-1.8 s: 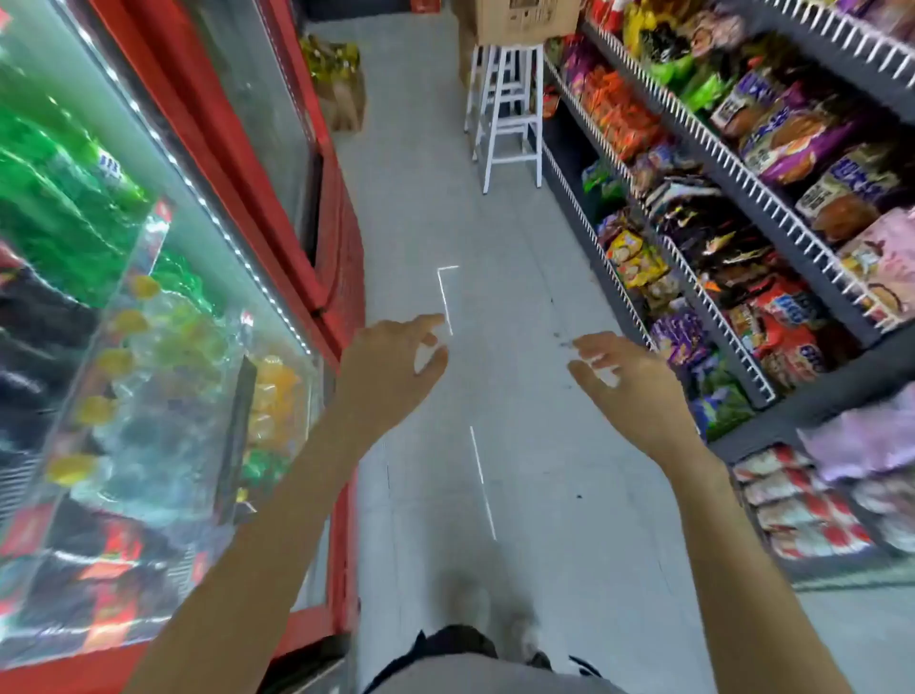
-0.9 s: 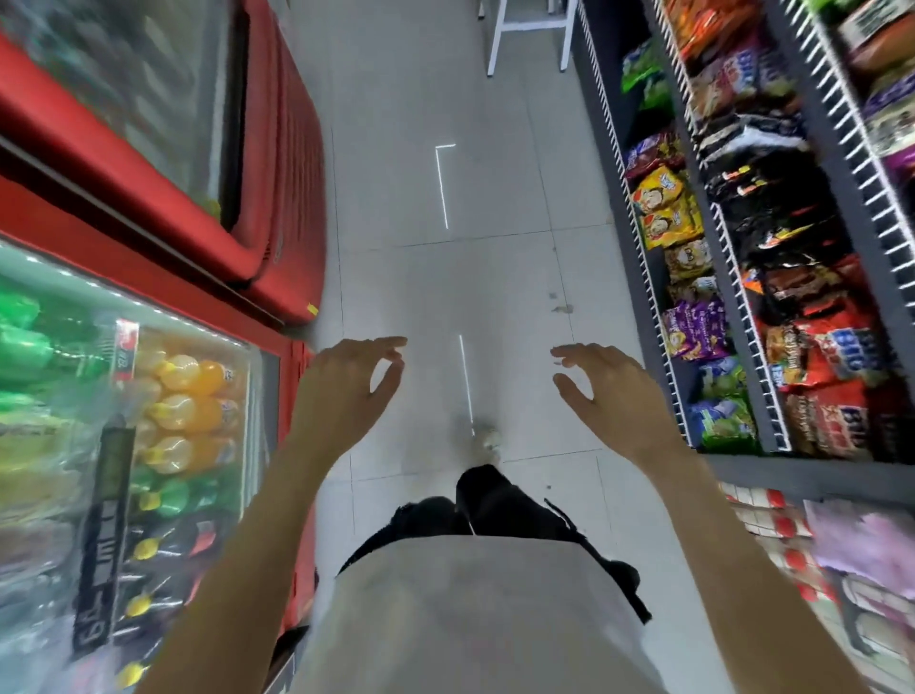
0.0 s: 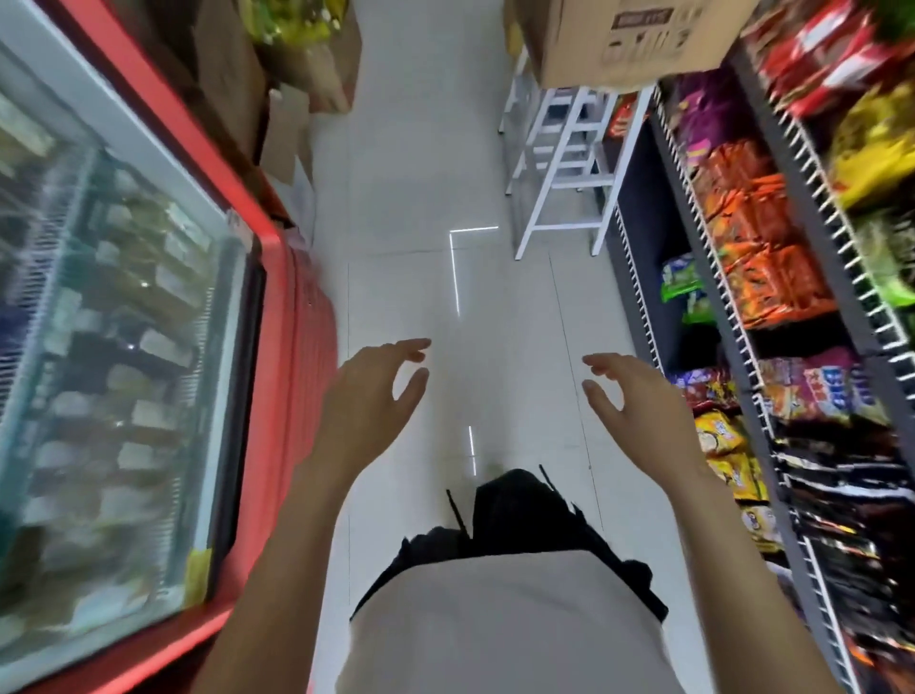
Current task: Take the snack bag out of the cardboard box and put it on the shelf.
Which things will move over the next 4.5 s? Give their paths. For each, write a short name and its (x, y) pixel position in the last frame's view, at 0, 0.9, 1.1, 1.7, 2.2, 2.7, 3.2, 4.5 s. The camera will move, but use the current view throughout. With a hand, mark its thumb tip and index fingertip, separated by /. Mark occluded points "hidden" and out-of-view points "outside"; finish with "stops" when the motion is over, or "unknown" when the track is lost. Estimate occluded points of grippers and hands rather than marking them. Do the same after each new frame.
left hand: (421, 370)/(425, 339) outside outside outside outside outside outside outside
right hand: (589, 383)/(586, 361) outside outside outside outside outside outside outside

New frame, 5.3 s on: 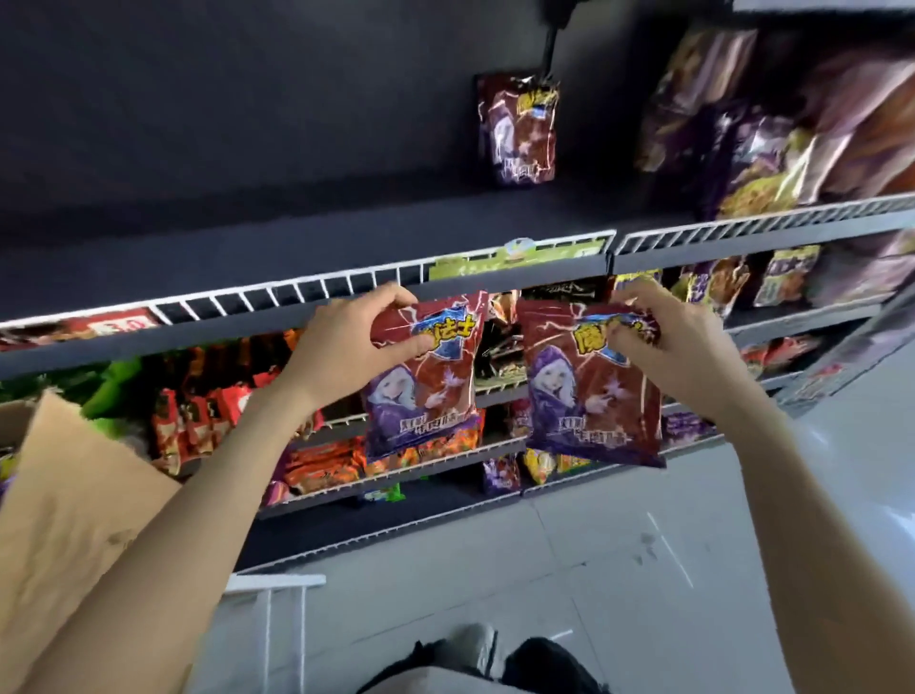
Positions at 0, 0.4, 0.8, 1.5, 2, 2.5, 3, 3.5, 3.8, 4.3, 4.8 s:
maroon and purple snack bag: (425, 375) (508, 244) (515, 153) (525, 179) (533, 162) (534, 159) (538, 138) stops
maroon and purple snack bag: (593, 384) (622, 155) (560, 150) (537, 110) (529, 102) stops
left hand: (439, 336)/(419, 308) (516, 203)/(493, 179) (518, 132)/(491, 107) (525, 131)/(501, 110) (538, 163)/(500, 106) (522, 193)/(516, 113) (464, 176)/(459, 182) outside outside outside outside
right hand: (611, 323)/(612, 299) (666, 126)/(671, 105) (574, 108)/(572, 89) (540, 124)/(539, 100) (541, 144)/(555, 93) (545, 142)/(558, 90) (496, 161)/(483, 164) (138, 389)/(112, 395) outside outside outside

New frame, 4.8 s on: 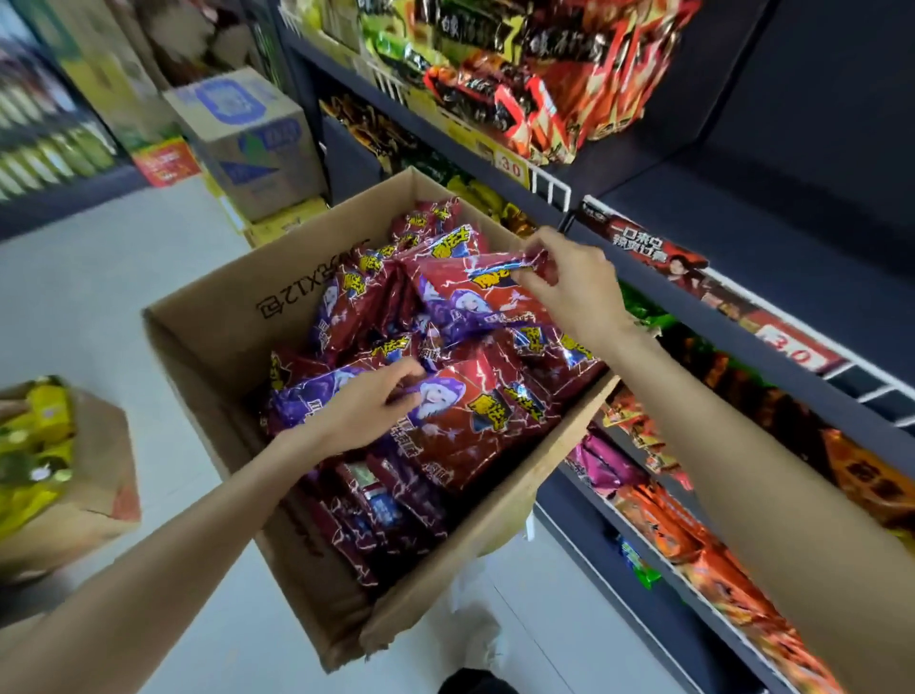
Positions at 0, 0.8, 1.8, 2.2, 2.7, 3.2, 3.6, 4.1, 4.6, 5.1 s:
maroon and purple snack bag: (457, 415) outside outside outside stops
maroon and purple snack bag: (479, 291) hidden outside outside stops
maroon and purple snack bag: (443, 250) (443, 250) (443, 250) (443, 250) (443, 250) (456, 284) (458, 290) (462, 272) (784, 234) outside
maroon and purple snack bag: hidden hidden hidden hidden hidden (524, 329) (511, 313) (540, 292) outside hidden
left hand: (421, 391)/(424, 378) outside outside outside (683, 401)/(683, 391) (444, 306)/(420, 257) (450, 297)/(420, 239) (448, 264)/(433, 218) (788, 258)/(796, 186) outside

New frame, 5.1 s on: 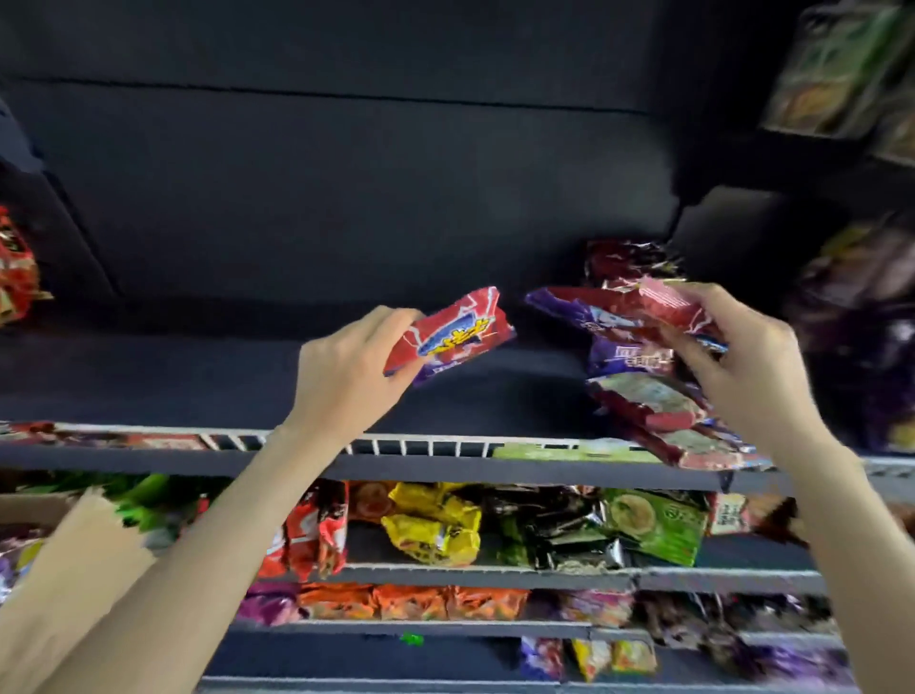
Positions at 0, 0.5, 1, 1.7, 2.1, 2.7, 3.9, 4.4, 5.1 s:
maroon and purple snack bag: (650, 398) (650, 398) (650, 398) (693, 393) (705, 407) stops
maroon and purple snack bag: (693, 446) (693, 446) (692, 449) (715, 424) (749, 441) stops
maroon and purple snack bag: (450, 333) (668, 291) (677, 341) (698, 328) (699, 337) stops
maroon and purple snack bag: (622, 312) (660, 369) (667, 374) (696, 359) (712, 367) stops
left hand: (429, 354)/(418, 315) (634, 313)/(628, 275) (653, 363)/(669, 333) (653, 326)/(657, 316) (616, 351)/(614, 323) outside/(3, 622) outside outside outside
right hand: (670, 338)/(666, 293) (695, 403)/(673, 363) (695, 485)/(690, 362) (726, 429)/(735, 334) (723, 451)/(736, 367) (189, 526)/(171, 525) outside outside outside

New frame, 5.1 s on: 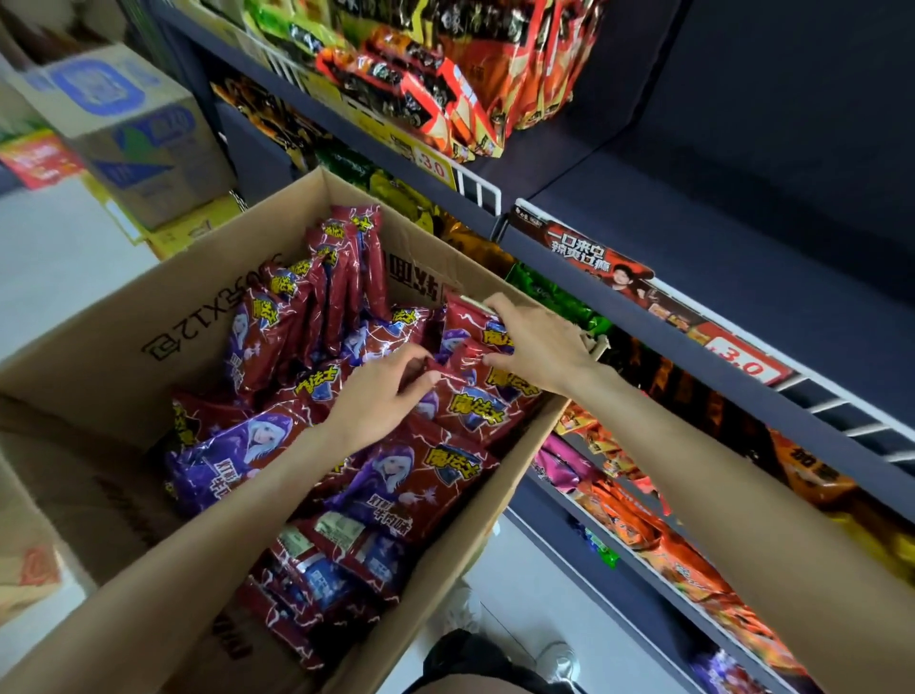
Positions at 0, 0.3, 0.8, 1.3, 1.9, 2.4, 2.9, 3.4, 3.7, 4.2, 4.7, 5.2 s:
maroon and purple snack bag: (460, 401) (464, 338) (890, 196) outside outside outside outside outside stops
maroon and purple snack bag: (479, 326) (516, 283) outside outside outside outside outside stops
maroon and purple snack bag: (389, 336) (389, 336) (389, 336) (389, 336) (389, 336) (389, 336) (389, 336) (389, 336) (389, 336) (389, 336) (398, 326) (421, 351)
maroon and purple snack bag: hidden hidden hidden hidden hidden hidden hidden hidden (519, 417) (479, 424) (496, 360) (495, 352)
left hand: (437, 370)/(427, 356) (441, 285)/(433, 270) outside outside outside outside outside (792, 435)/(759, 428) (433, 380)/(440, 363) (418, 391)/(403, 324) (407, 386)/(415, 332) (436, 357)/(410, 299)
right hand: (477, 354)/(482, 306) (511, 296)/(512, 249) outside outside outside outside outside outside/(887, 494) (579, 362)/(556, 353) (425, 422)/(441, 389) (484, 347)/(479, 295) (505, 343)/(512, 282)

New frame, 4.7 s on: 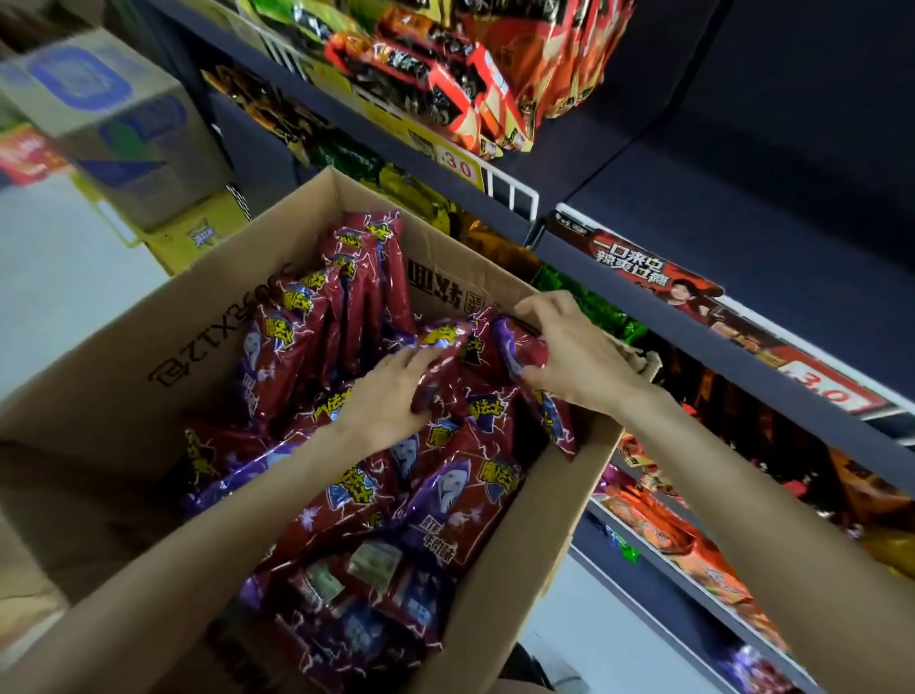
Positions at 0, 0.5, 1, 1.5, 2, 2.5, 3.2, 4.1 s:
maroon and purple snack bag: (433, 358) (452, 377) (449, 393) (576, 326) outside outside outside hidden
maroon and purple snack bag: (536, 384) (535, 375) (582, 346) (790, 340) outside outside outside hidden
left hand: (434, 407)/(440, 348) (462, 371)/(431, 309) (468, 378)/(454, 322) (589, 293)/(535, 253) outside outside outside outside
right hand: (520, 368)/(513, 309) (544, 362)/(551, 295) (612, 337)/(645, 306) (873, 343)/(904, 321) unknown

